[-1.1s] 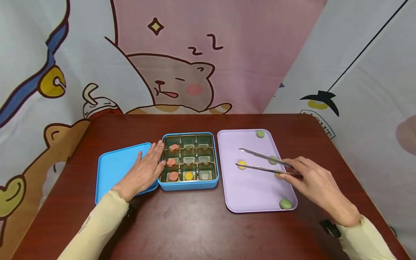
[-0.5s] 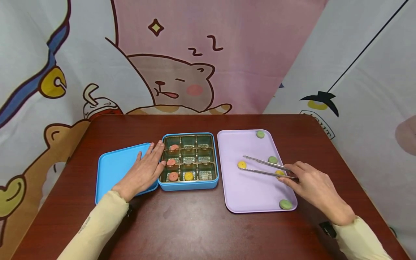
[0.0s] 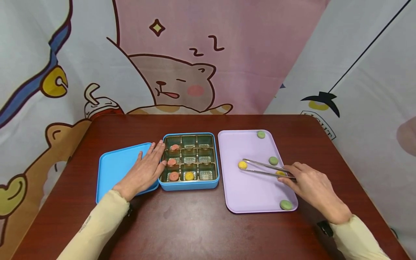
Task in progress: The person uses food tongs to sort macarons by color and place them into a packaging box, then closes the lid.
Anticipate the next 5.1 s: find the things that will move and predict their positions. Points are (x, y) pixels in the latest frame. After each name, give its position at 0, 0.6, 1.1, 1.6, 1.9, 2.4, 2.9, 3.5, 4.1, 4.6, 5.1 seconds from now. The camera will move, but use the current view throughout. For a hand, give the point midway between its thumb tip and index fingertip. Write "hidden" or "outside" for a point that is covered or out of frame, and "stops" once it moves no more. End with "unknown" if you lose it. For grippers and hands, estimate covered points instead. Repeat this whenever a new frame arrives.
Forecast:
metal food tongs: (274, 171) (273, 171) (274, 168) (257, 159) (247, 156) (230, 154) (222, 153) (220, 154) (224, 153) (258, 156) (286, 163)
yellow macaron: (242, 165) (243, 166) (243, 160) (225, 154) (213, 152) (197, 153) (190, 154) (188, 156) (191, 160) stops
right hand: (288, 177) (286, 177) (287, 173) (270, 165) (258, 160) (240, 158) (231, 156) (229, 155) (234, 156) (270, 161) (301, 171)

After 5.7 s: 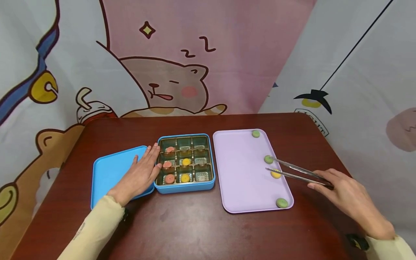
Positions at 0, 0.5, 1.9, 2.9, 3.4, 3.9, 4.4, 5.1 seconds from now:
metal food tongs: (304, 175) (311, 181) (298, 179) (286, 168) (269, 160) (253, 152) (236, 144) (217, 140)
yellow macaron: (276, 173) (276, 173) (263, 172) (252, 162) (238, 156) (222, 151) (205, 144) (188, 142)
right hand: (318, 182) (324, 188) (311, 185) (299, 173) (283, 165) (265, 156) (247, 146) (227, 142)

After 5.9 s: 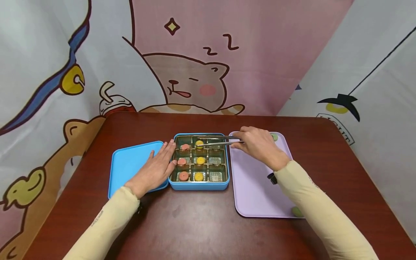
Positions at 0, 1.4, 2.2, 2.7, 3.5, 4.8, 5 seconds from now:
metal food tongs: (228, 141) (290, 145) (302, 148) (300, 148) (297, 148) (272, 167) (264, 171)
green macaron: (274, 137) (274, 137) (274, 137) (273, 137) (269, 139) (237, 159) (229, 166)
right hand: (237, 142) (305, 152) (319, 154) (315, 154) (311, 154) (288, 172) (278, 175)

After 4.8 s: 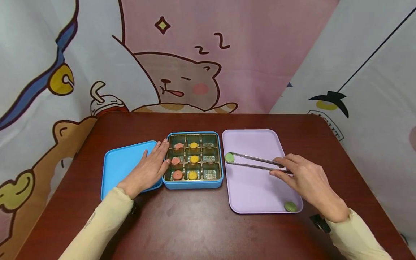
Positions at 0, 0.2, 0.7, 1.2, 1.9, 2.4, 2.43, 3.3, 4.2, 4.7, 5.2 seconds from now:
metal food tongs: (263, 164) (256, 168) (246, 170) (245, 170) (264, 164) (294, 157) (296, 157) (315, 168) (311, 170) (311, 170) (304, 168)
green macaron: (229, 157) (222, 164) (212, 170) (211, 172) stops
green macaron: (279, 161) (279, 161) (279, 161) (279, 161) (279, 161) (279, 161) (279, 161) (279, 161) (277, 164) (277, 164) (270, 162)
right hand: (279, 169) (269, 172) (258, 173) (257, 172) (279, 169) (310, 166) (312, 166) (330, 173) (328, 176) (327, 175) (323, 174)

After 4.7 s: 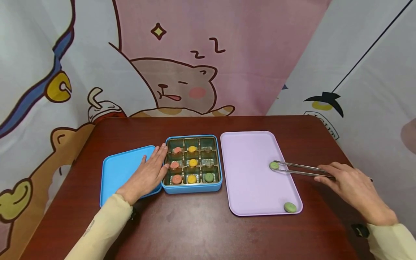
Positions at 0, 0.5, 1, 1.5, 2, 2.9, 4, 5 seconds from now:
metal food tongs: (308, 170) (301, 168) (291, 167) (282, 164) (268, 161) (245, 153) (239, 152) (283, 167)
green macaron: (274, 165) (268, 163) (257, 162) (248, 160) (235, 159) (213, 156) (210, 162) (210, 162)
right hand: (324, 175) (320, 174) (309, 172) (299, 168) (286, 164) (258, 154) (249, 153) (300, 173)

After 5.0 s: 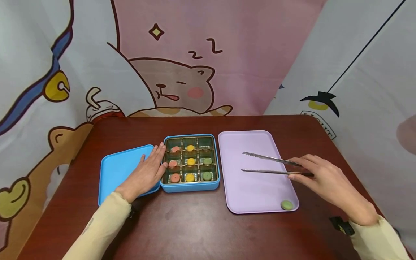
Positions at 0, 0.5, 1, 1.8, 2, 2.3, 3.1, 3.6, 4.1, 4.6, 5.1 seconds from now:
metal food tongs: (279, 166) (303, 181) (319, 194) (323, 196) (319, 191) (325, 193) (292, 178) (290, 181) (284, 172) (257, 151) (238, 142)
green macaron: (287, 205) (287, 205) (287, 205) (288, 196) (286, 190) (286, 189) (259, 178) (255, 178) (251, 169) (225, 148) (209, 140)
right hand: (295, 172) (318, 186) (334, 198) (338, 201) (335, 196) (342, 198) (307, 181) (304, 184) (298, 176) (271, 155) (251, 144)

